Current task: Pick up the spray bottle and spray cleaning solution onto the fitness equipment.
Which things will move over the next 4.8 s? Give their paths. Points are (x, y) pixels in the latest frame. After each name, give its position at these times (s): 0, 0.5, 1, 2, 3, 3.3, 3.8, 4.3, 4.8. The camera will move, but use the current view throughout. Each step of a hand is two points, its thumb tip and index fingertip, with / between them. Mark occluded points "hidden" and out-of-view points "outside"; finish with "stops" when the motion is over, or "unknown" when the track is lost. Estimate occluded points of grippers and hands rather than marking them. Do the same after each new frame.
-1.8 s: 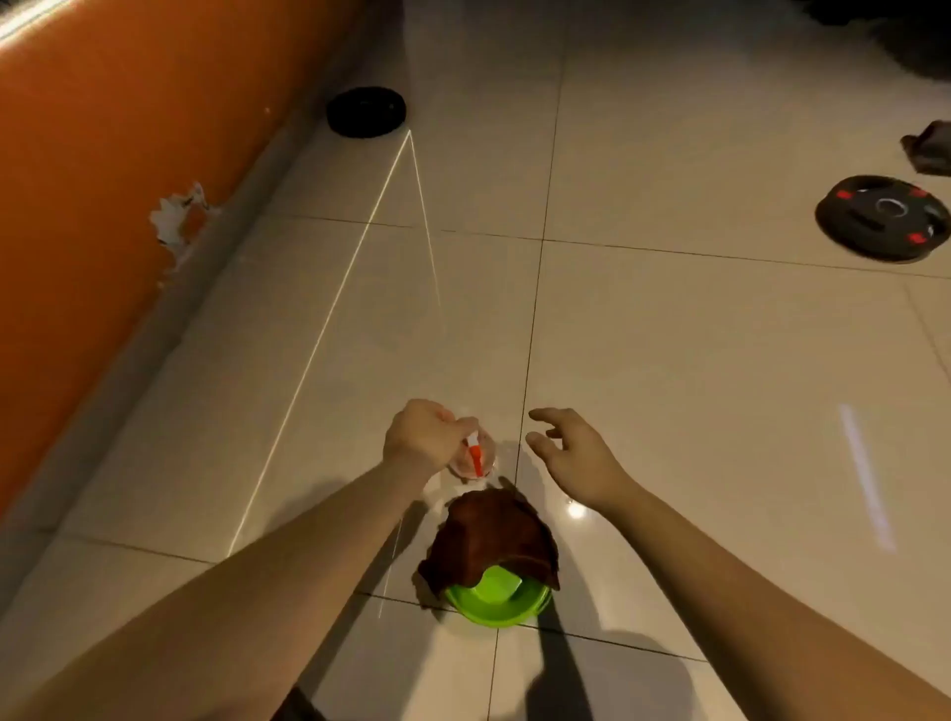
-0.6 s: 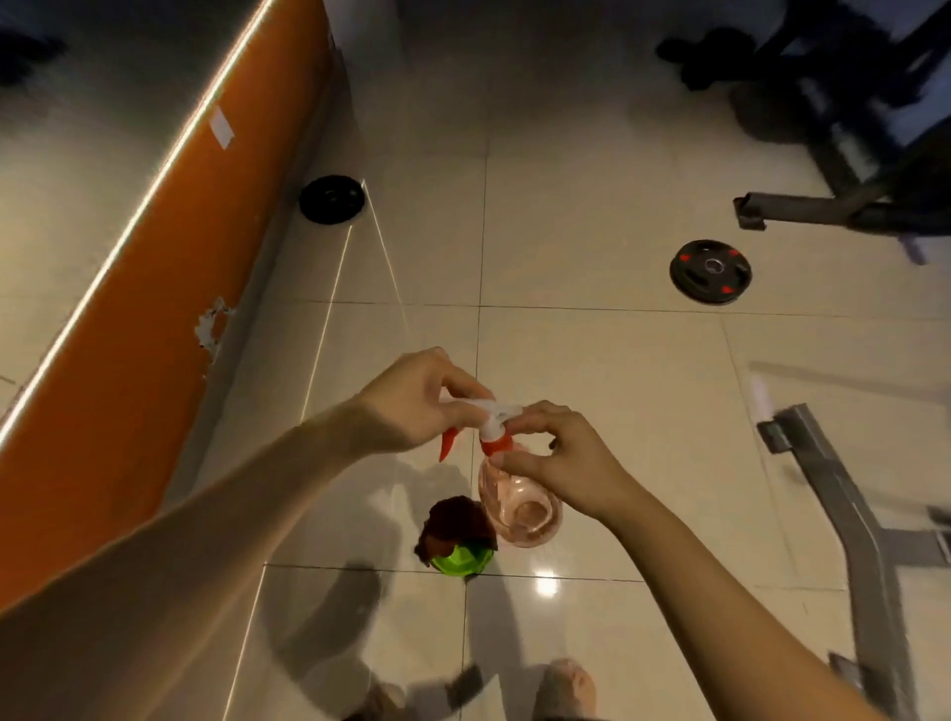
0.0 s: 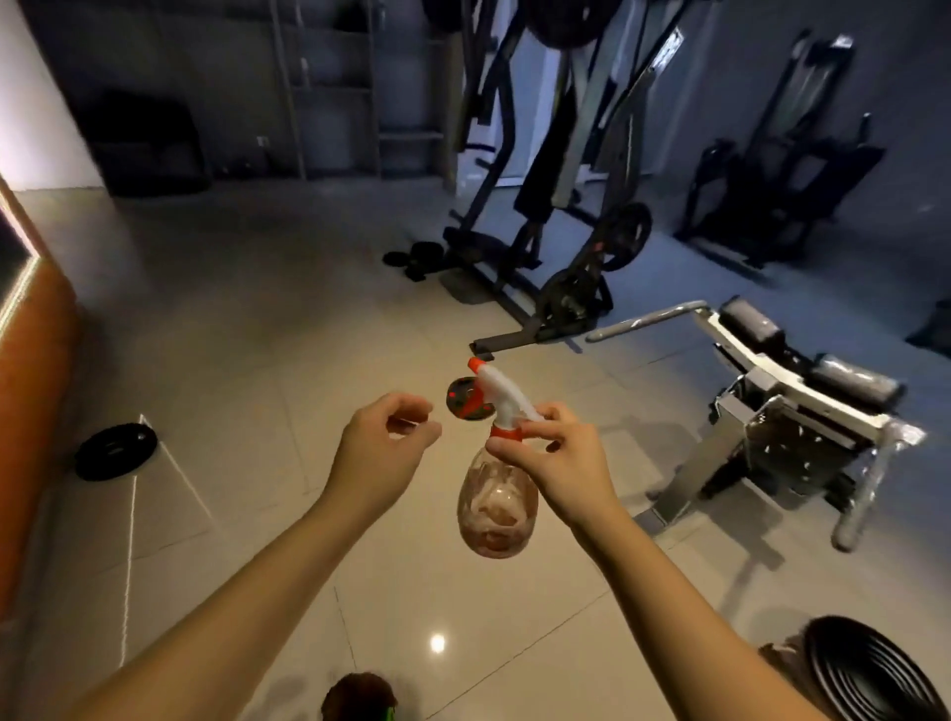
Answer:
pink spray bottle with white and red trigger: (498, 482) (634, 416) (649, 380) (591, 348) (619, 297) (589, 285) (542, 292) (533, 315) (583, 349)
left hand: (437, 419)/(434, 402) (657, 466)/(624, 402) (656, 403)/(650, 375) (583, 358)/(597, 349) (620, 303)/(622, 304) (585, 284)/(597, 291) (532, 294)/(547, 303) (522, 319)/(551, 319) (578, 360)/(594, 355)
right hand: (488, 441)/(497, 437) (637, 362)/(652, 383) (655, 347)/(653, 339) (599, 320)/(606, 327) (632, 270)/(645, 281) (604, 262)/(615, 275) (559, 281)/(566, 283) (543, 300)/(563, 306) (589, 331)/(603, 335)

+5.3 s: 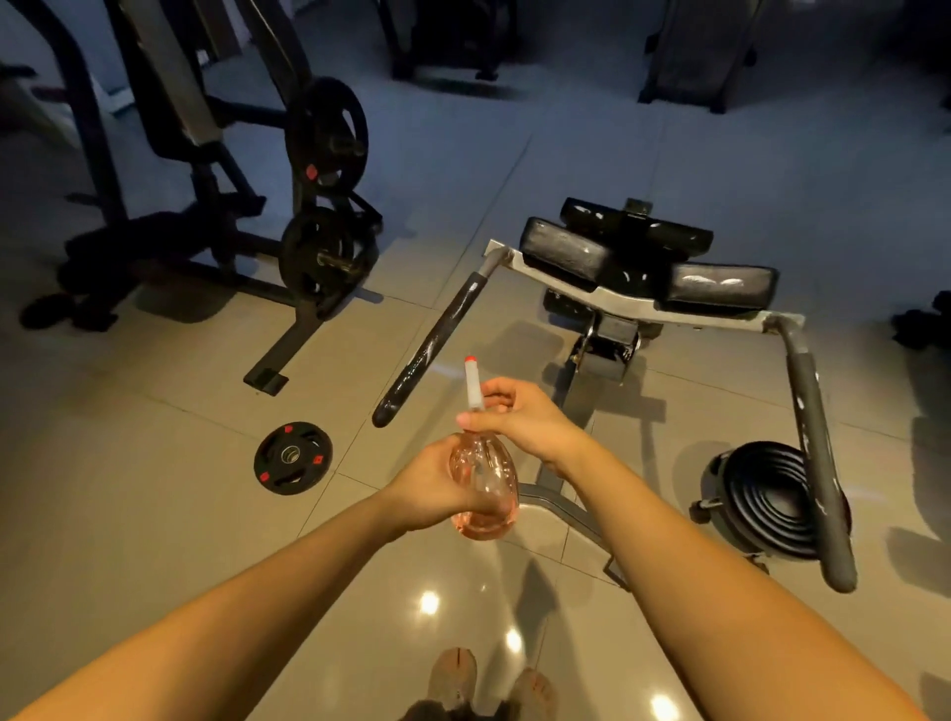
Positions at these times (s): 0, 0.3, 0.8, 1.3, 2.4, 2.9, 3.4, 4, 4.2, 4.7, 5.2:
pink spray bottle with white and red trigger: (483, 471) (545, 475) (695, 494) (764, 552) outside outside outside (895, 369) (845, 343) (818, 309) (950, 268)
left hand: (506, 508)/(496, 453) (556, 521)/(575, 459) (703, 543)/(704, 484) (764, 596)/(762, 534) outside outside outside (945, 377)/(881, 359) (898, 342)/(827, 331) (863, 304)/(797, 301) outside/(901, 269)
right hand: (457, 422)/(470, 397) (537, 442)/(557, 403) (707, 442)/(736, 436) (774, 500)/(800, 496) outside outside outside (856, 325)/(822, 316) (805, 300)/(775, 296) (780, 271)/(756, 266) (950, 248)/(905, 246)

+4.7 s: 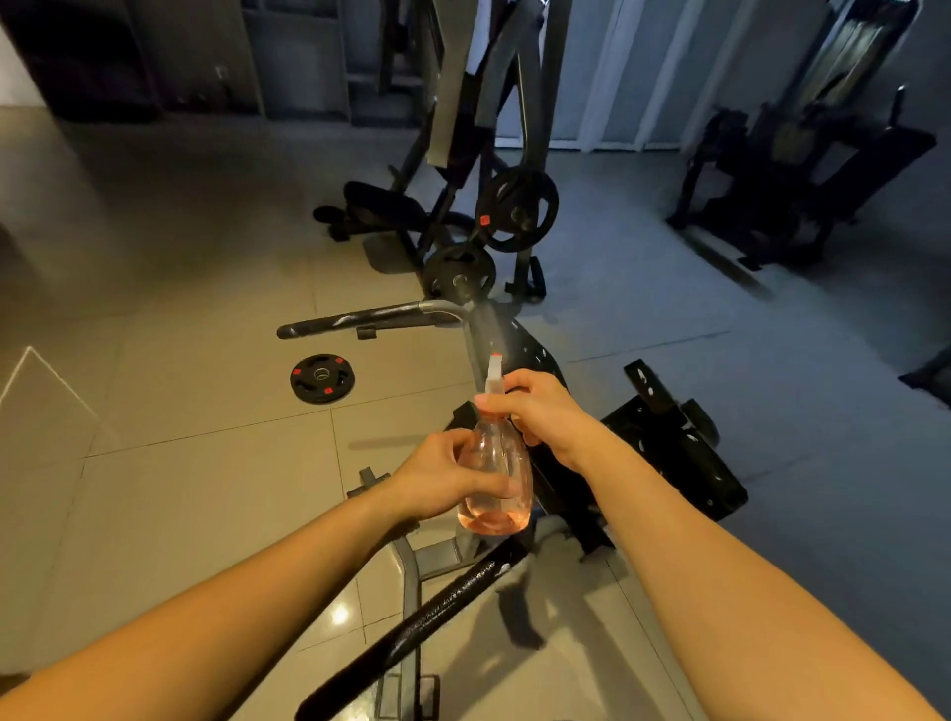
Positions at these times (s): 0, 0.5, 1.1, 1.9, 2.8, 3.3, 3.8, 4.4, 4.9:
pink spray bottle with white and red trigger: (495, 465) (696, 585) (778, 661) (842, 548) (761, 472) (700, 432) (691, 401) (658, 360) (693, 408)
left hand: (516, 486)/(500, 452) (739, 612)/(662, 547) (815, 698)/(760, 633) (883, 543)/(792, 536) (799, 462)/(726, 461) (729, 425)/(677, 424) (715, 403)/(669, 397) (682, 353)/(642, 357) (721, 403)/(676, 401)
right hand: (476, 398)/(486, 393) (665, 535)/(645, 505) (737, 613)/(711, 578) (814, 533)/(784, 519) (727, 451)/(698, 444) (667, 407)/(649, 405) (663, 377)/(646, 371) (629, 335)/(610, 336) (661, 384)/(647, 382)

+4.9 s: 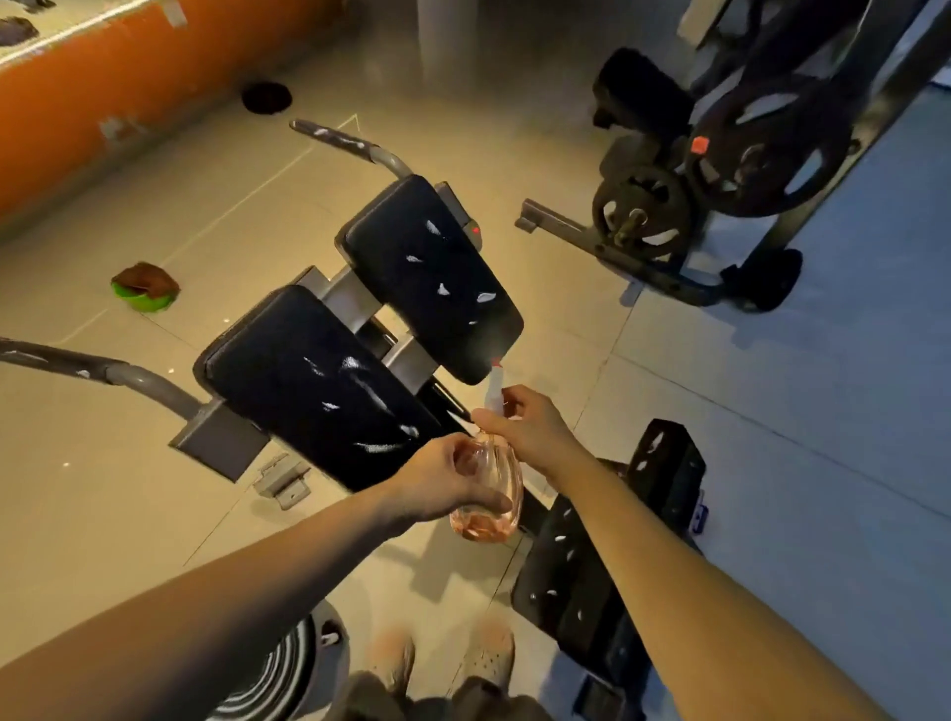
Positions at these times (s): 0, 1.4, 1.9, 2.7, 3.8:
pink spray bottle with white and red trigger: (487, 474) (467, 650) (506, 563) (481, 587) (522, 533)
left hand: (512, 502)/(491, 451) (452, 680)/(491, 639) (493, 595)/(520, 540) (469, 601)/(500, 580) (516, 555)/(532, 516)
right hand: (471, 410)/(484, 401) (479, 615)/(515, 603) (514, 525)/(545, 519) (484, 573)/(514, 571) (526, 506)/(546, 503)

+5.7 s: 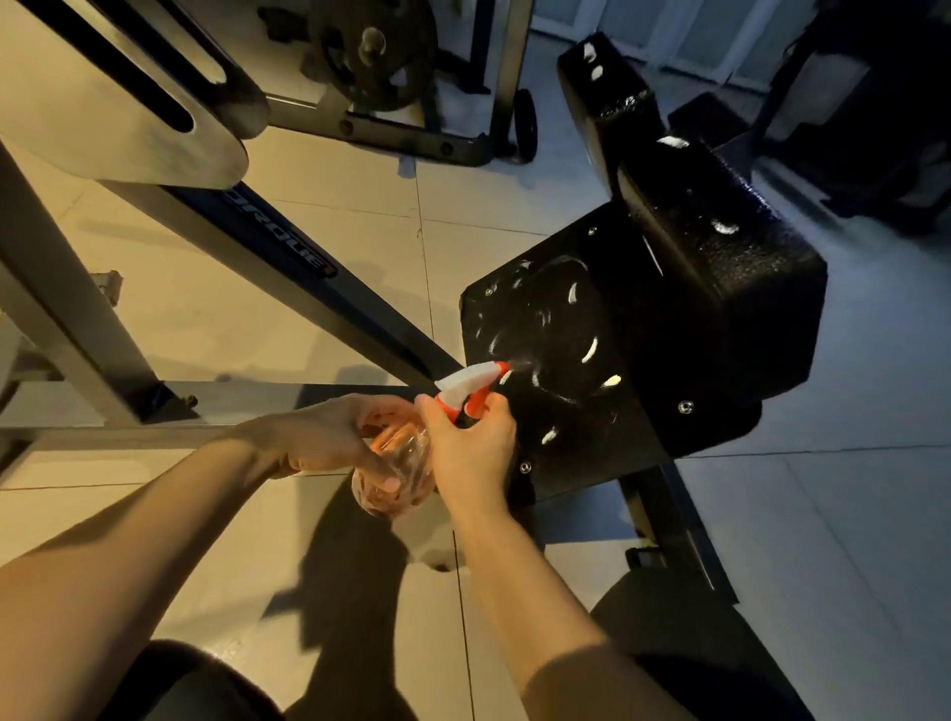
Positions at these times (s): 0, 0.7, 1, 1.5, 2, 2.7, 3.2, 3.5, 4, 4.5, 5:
pink spray bottle with white and red trigger: (409, 453) (444, 413) (432, 418) (497, 395) (494, 405) (409, 468) (445, 506) (513, 595) hidden outside outside
left hand: (398, 482)/(423, 419) (456, 430)/(447, 385) (440, 438)/(442, 388) (514, 420)/(504, 360) (507, 423)/(500, 370) (420, 488)/(420, 427) (437, 537)/(459, 466) (525, 648)/(529, 541) unknown
right hand: (421, 398)/(466, 389) (443, 355)/(455, 360) (427, 361)/(448, 358) (505, 332)/(532, 328) (497, 346)/(528, 340) (409, 405)/(428, 397) (454, 440)/(483, 431) (515, 507)/(545, 495) outside outside outside

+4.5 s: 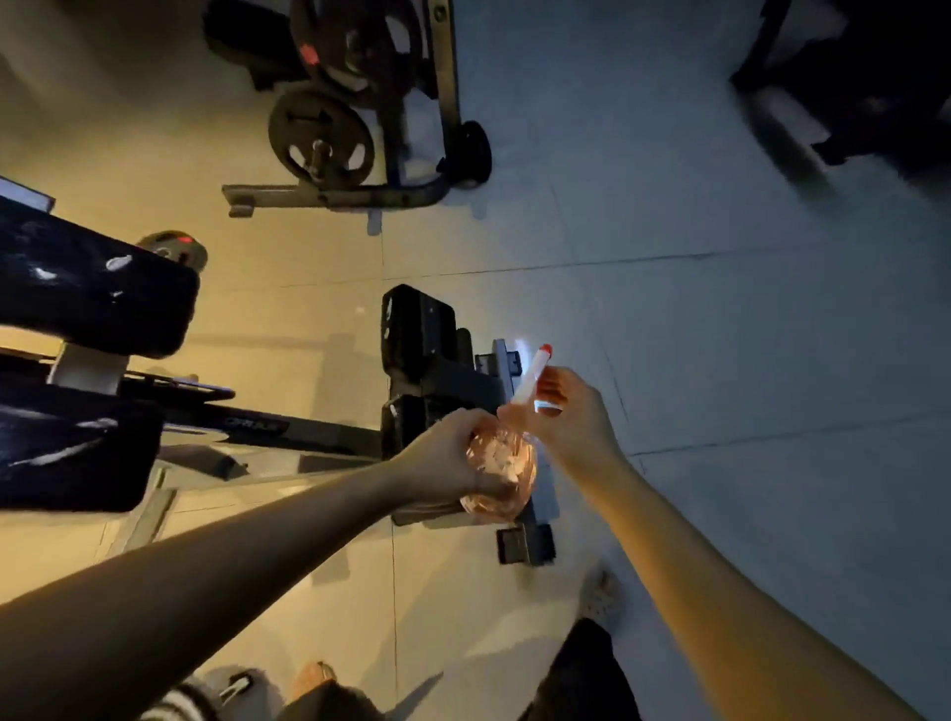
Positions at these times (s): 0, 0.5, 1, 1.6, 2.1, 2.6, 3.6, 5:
pink spray bottle with white and red trigger: (504, 456) (672, 268) (598, 132) (499, 99) (482, 175) (481, 231) (456, 226) (314, 182)
left hand: (512, 486)/(502, 420) (703, 290)/(650, 253) (620, 143)/(574, 133) (516, 92)/(476, 120) (487, 164)/(467, 197) (476, 219)/(475, 258) (454, 218)/(450, 250) (318, 165)/(301, 212)
right hand: (498, 405)/(523, 377) (654, 234)/(649, 192) (579, 106)/(559, 81) (483, 88)/(449, 86) (474, 177)/(448, 194) (483, 242)/(474, 255) (459, 228)/(446, 246) (302, 188)/(277, 206)

